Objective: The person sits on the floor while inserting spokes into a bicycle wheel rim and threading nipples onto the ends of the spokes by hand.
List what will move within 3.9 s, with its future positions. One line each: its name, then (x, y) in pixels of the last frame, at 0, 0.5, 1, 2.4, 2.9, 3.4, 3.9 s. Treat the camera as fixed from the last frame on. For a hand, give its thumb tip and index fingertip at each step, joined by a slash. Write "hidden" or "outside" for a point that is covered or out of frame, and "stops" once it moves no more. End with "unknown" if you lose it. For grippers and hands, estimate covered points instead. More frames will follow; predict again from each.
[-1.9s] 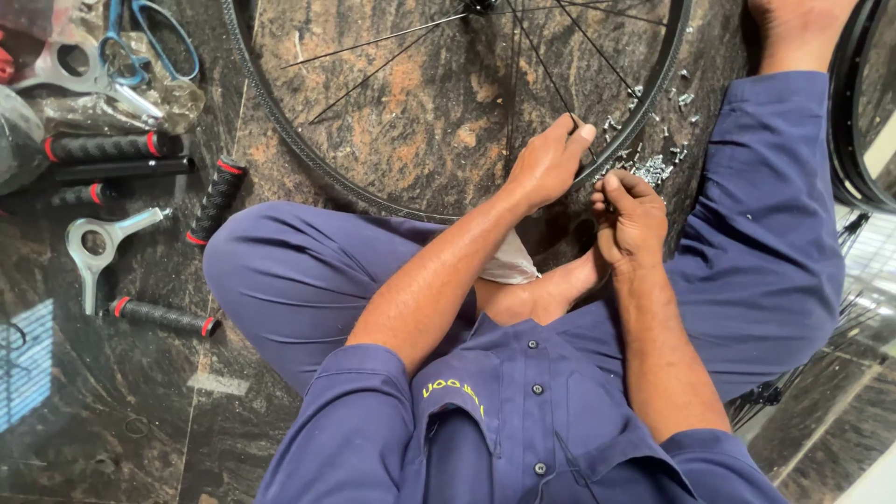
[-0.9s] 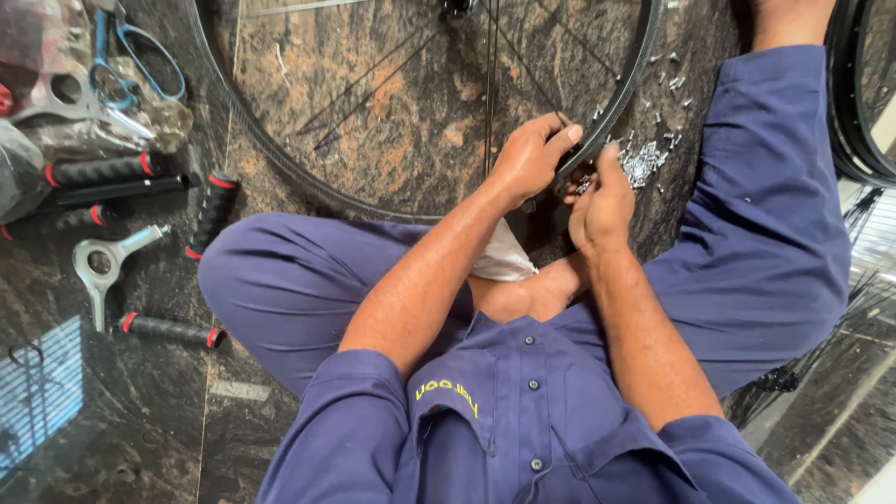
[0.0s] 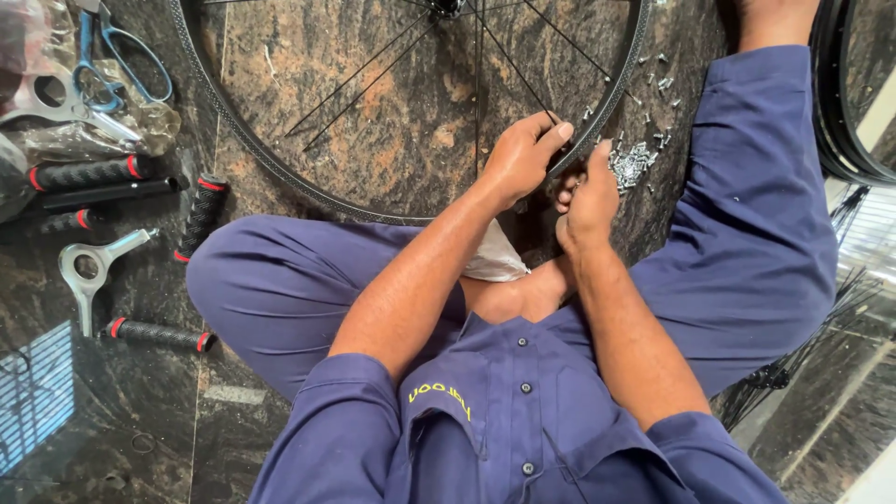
handful of silver spoke nipples: (575, 183) hidden hidden (598, 182) (585, 179) (578, 181) hidden
right hand: (609, 147)/(580, 174) (602, 143)/(579, 171) (589, 149)/(568, 143) (605, 172)/(611, 164) (594, 169)/(598, 167) (583, 171)/(588, 161) (596, 153)/(577, 173)

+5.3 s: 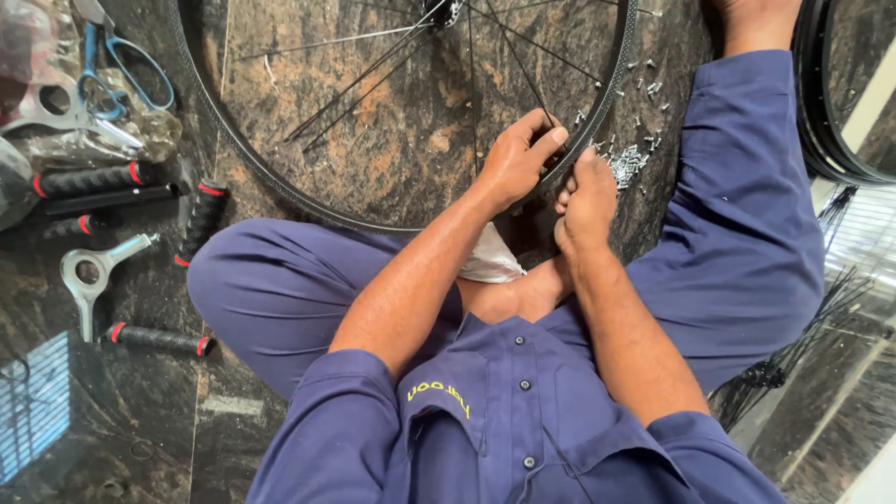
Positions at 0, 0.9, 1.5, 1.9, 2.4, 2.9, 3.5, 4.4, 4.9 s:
black bicycle wheel with spokes: (434, 36) outside outside (431, 9) (441, 14) (447, 7) (451, 6) outside (426, 20)
left hand: (562, 132)/(559, 139) (549, 135)/(541, 130) outside (372, 8)/outside (334, 75)/(333, 71) (353, 74)/(352, 75) (374, 89)/(360, 94) (479, 118)/(476, 107) (562, 149)/(562, 155)
right hand: (592, 150)/(579, 170) (557, 139)/(563, 145) (568, 150)/(589, 142) (578, 141)/(597, 131) (585, 135)/(604, 128) (589, 136)/(608, 126) (591, 135)/(610, 128) (593, 132)/(614, 126) (601, 96)/(610, 90)

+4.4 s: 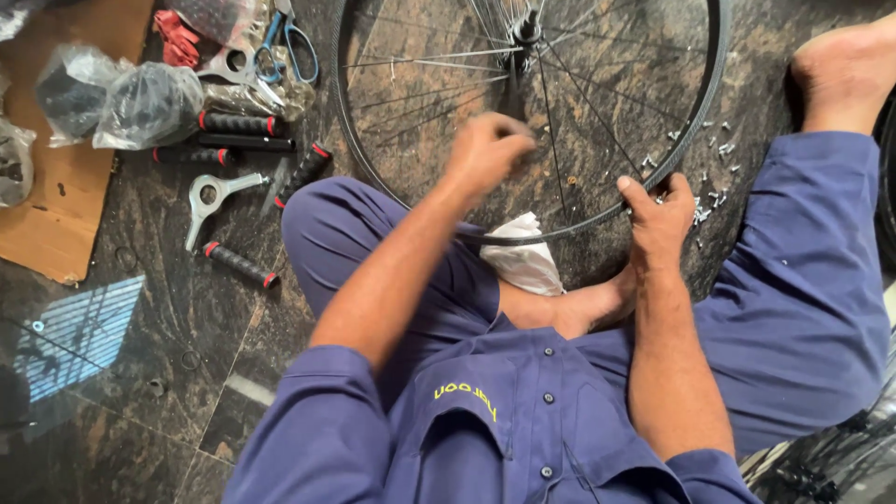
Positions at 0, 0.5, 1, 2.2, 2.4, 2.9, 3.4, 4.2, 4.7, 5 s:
black bicycle wheel with spokes: (524, 56) (500, 69) (483, 69) (471, 74) (472, 74) (470, 73) (469, 77) (474, 74) (489, 81) (483, 82)
handful of silver spoke nipples: hidden hidden (621, 208) (595, 199) (595, 202) (594, 209) hidden hidden hidden hidden
left hand: (526, 148)/(526, 141) (594, 192)/(594, 199) (586, 174)/(584, 178) (580, 160)/(580, 169) (582, 161)/(582, 171) (580, 159)/(579, 168) (579, 160)/(580, 172) (539, 141)/(503, 117) (574, 169)/(569, 171) (578, 170)/(570, 176)
right hand: (623, 180)/(643, 180) (635, 151)/(644, 149) (634, 207)/(636, 197) (602, 190)/(606, 185) (612, 177)/(597, 195) (621, 177)/(602, 194) (620, 174)/(596, 199) (606, 153)/(617, 165) (621, 149)/(626, 158) (620, 139)/(629, 152)

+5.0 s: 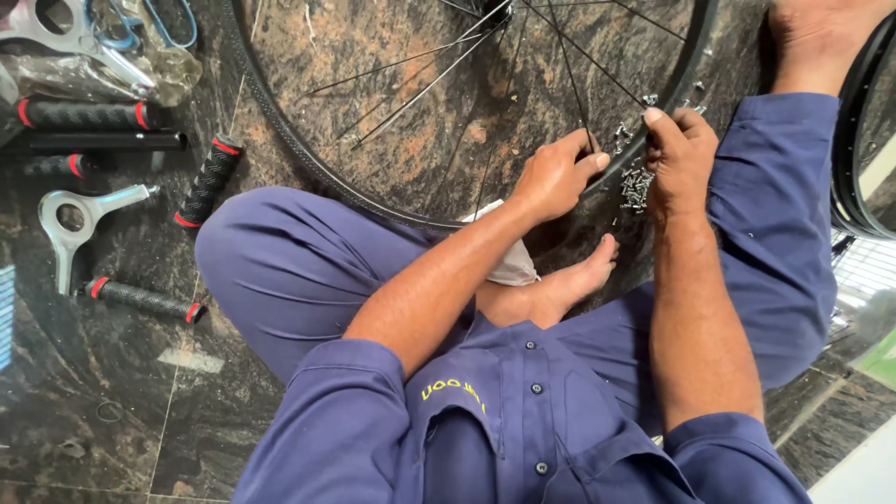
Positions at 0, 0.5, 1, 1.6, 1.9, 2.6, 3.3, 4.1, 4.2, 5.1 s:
black bicycle wheel with spokes: (483, 31) (473, 33) (475, 32) (473, 32) (473, 32) (475, 30) (475, 27) (477, 7) (482, 5) (521, 14)
handful of silver spoke nipples: hidden (617, 191) (605, 196) (613, 192) (608, 186) (604, 194) (599, 204) (593, 198) hidden hidden
left hand: (606, 155)/(592, 157) (605, 148)/(594, 155) (606, 146)/(594, 151) (604, 145)/(593, 151) (605, 144)/(594, 151) (607, 143)/(595, 149) (606, 143)/(593, 150) (604, 140)/(593, 146) (605, 142)/(592, 148) (463, 66)/(458, 59)
right hand: (652, 111)/(660, 127) (628, 192)/(628, 182) (616, 191)/(619, 182) (625, 183)/(628, 180) (615, 184)/(621, 173) (621, 173)/(605, 184) (643, 168)/(607, 190) (632, 164)/(604, 185) (626, 167)/(607, 178) (677, 148)/(672, 163)

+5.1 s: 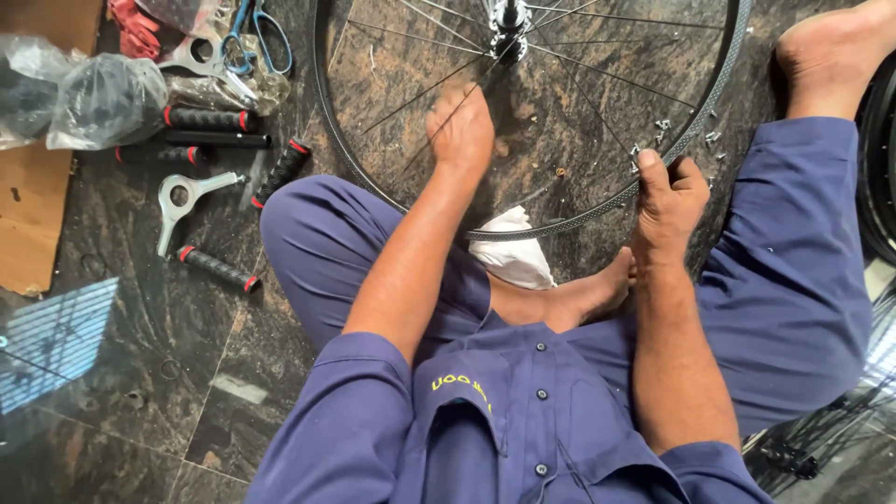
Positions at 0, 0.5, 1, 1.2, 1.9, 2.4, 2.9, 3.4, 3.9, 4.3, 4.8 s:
left hand: (474, 101)/(470, 96) (586, 94)/(559, 85) (577, 59)/(535, 12) (574, 93)/(555, 66) (478, 40)/(483, 45) (465, 33)/(473, 28) (479, 33)/(481, 30) (466, 18)/(461, 14) (436, 20)/(415, 19) (574, 164)/(585, 173) (592, 176)/(585, 184)
right hand: (650, 153)/(650, 169) (645, 160)/(648, 163) (645, 168)/(652, 169) (645, 155)/(652, 168) (633, 149)/(638, 155) (631, 148)/(635, 155) (632, 149)/(637, 156) (617, 157)/(630, 153) (618, 156)/(630, 150) (616, 154)/(627, 152) (656, 122)/(662, 122)

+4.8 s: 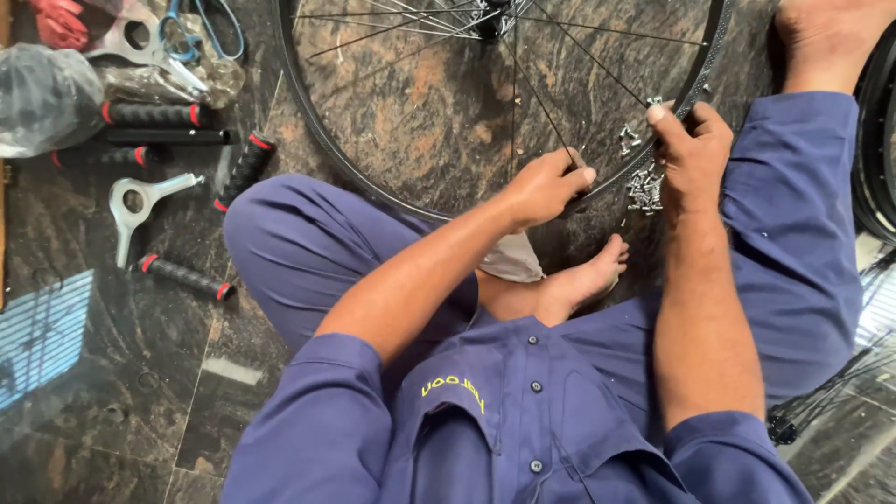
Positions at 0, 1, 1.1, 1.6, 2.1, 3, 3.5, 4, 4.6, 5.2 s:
black bicycle wheel with spokes: (493, 31) (462, 50) (460, 51) (461, 51) (459, 49) (450, 43) (455, 39) stops
left hand: (589, 174)/(581, 182) (587, 143)/(583, 156) (587, 143)/(582, 157) (587, 145)/(582, 161) (593, 153)/(585, 160) (581, 150)/(576, 153) (581, 157)/(575, 156) (590, 150)/(583, 150) stops
right hand: (655, 115)/(660, 114) (609, 180)/(613, 170) (606, 178)/(611, 168) (598, 173)/(604, 166) (595, 175)/(605, 166) (591, 172)/(601, 160) (587, 174)/(596, 162) (586, 175)/(601, 158) stops

